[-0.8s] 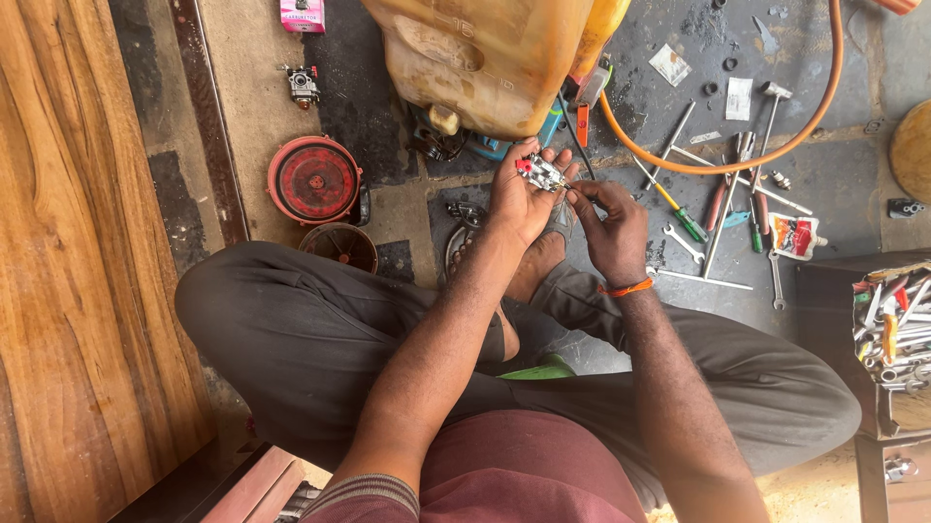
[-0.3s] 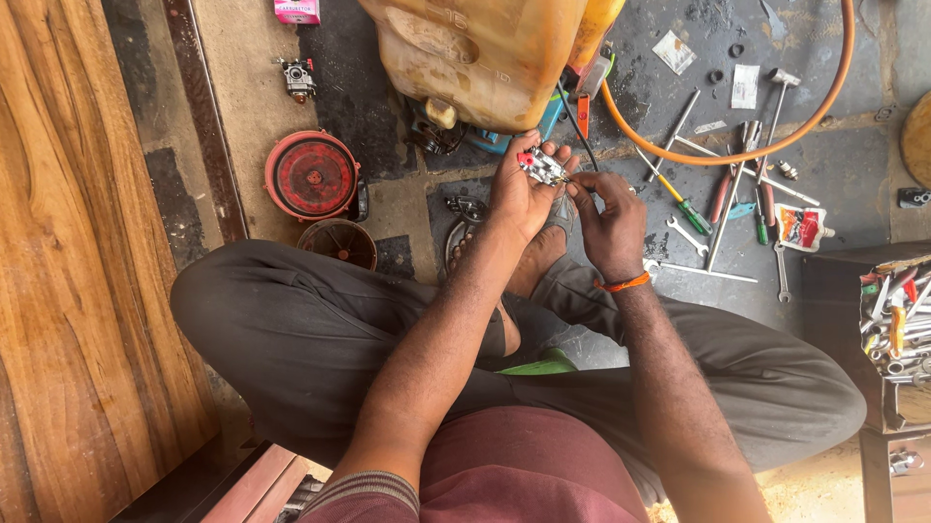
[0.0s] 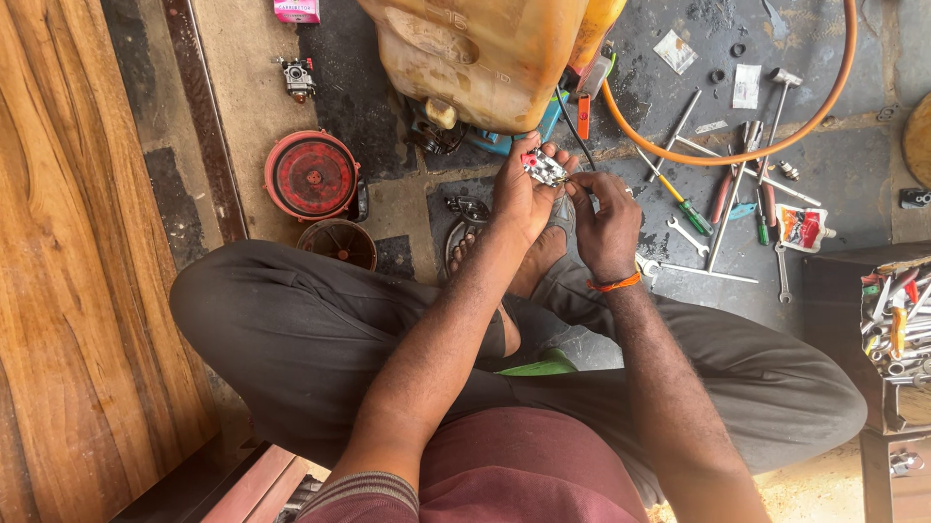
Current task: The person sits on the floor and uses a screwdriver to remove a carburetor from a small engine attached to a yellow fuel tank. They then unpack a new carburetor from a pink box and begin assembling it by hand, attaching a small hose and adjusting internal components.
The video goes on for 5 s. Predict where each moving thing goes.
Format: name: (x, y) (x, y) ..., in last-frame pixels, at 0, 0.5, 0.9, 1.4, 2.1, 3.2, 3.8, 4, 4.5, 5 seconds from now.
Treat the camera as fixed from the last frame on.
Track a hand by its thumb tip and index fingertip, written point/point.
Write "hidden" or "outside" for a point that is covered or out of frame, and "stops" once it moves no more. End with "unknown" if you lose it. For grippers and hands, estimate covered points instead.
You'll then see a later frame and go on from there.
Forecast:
silver carburetor with red lever: (544, 167) (542, 173) (541, 171) (546, 171) (538, 172) (522, 170) (523, 171) (521, 177) stops
black fuel hose: (580, 138) (592, 151) (587, 142) (583, 150) (582, 140) (554, 154) (568, 146) (562, 156) (557, 159) (552, 159)
green fuel hose: hidden hidden (569, 94) (569, 94) (569, 94) (559, 98) (590, 141) (589, 150) (572, 145) (566, 128)
left hand: (534, 134)/(542, 145) (531, 136)/(536, 149) (533, 137)/(536, 153) (535, 137)/(540, 147) (530, 138)/(532, 150) (505, 137)/(518, 151) (506, 139)/(519, 152) (507, 142)/(519, 156) stops
right hand: (566, 188)/(576, 184) (571, 190)/(575, 181) (570, 192)/(571, 185) (569, 187)/(571, 177) (568, 193)/(570, 185) (579, 123)/(562, 123) (631, 160)/(627, 156) (649, 182)/(645, 175) (598, 188)/(598, 181) (572, 140)/(557, 138)

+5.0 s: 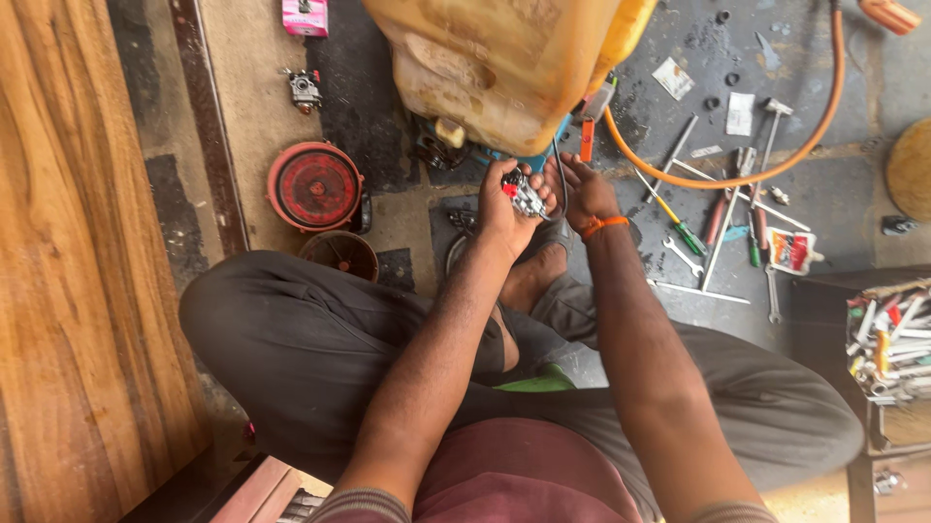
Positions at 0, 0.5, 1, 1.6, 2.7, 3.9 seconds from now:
green fuel hose: (573, 146) (567, 133) (597, 167) (578, 174) (579, 174) (576, 161)
right hand: (578, 157)/(563, 155) (586, 133)/(575, 132) (625, 201)/(621, 193) (564, 234)/(561, 207) (550, 226)/(550, 219) (547, 219)/(545, 206)

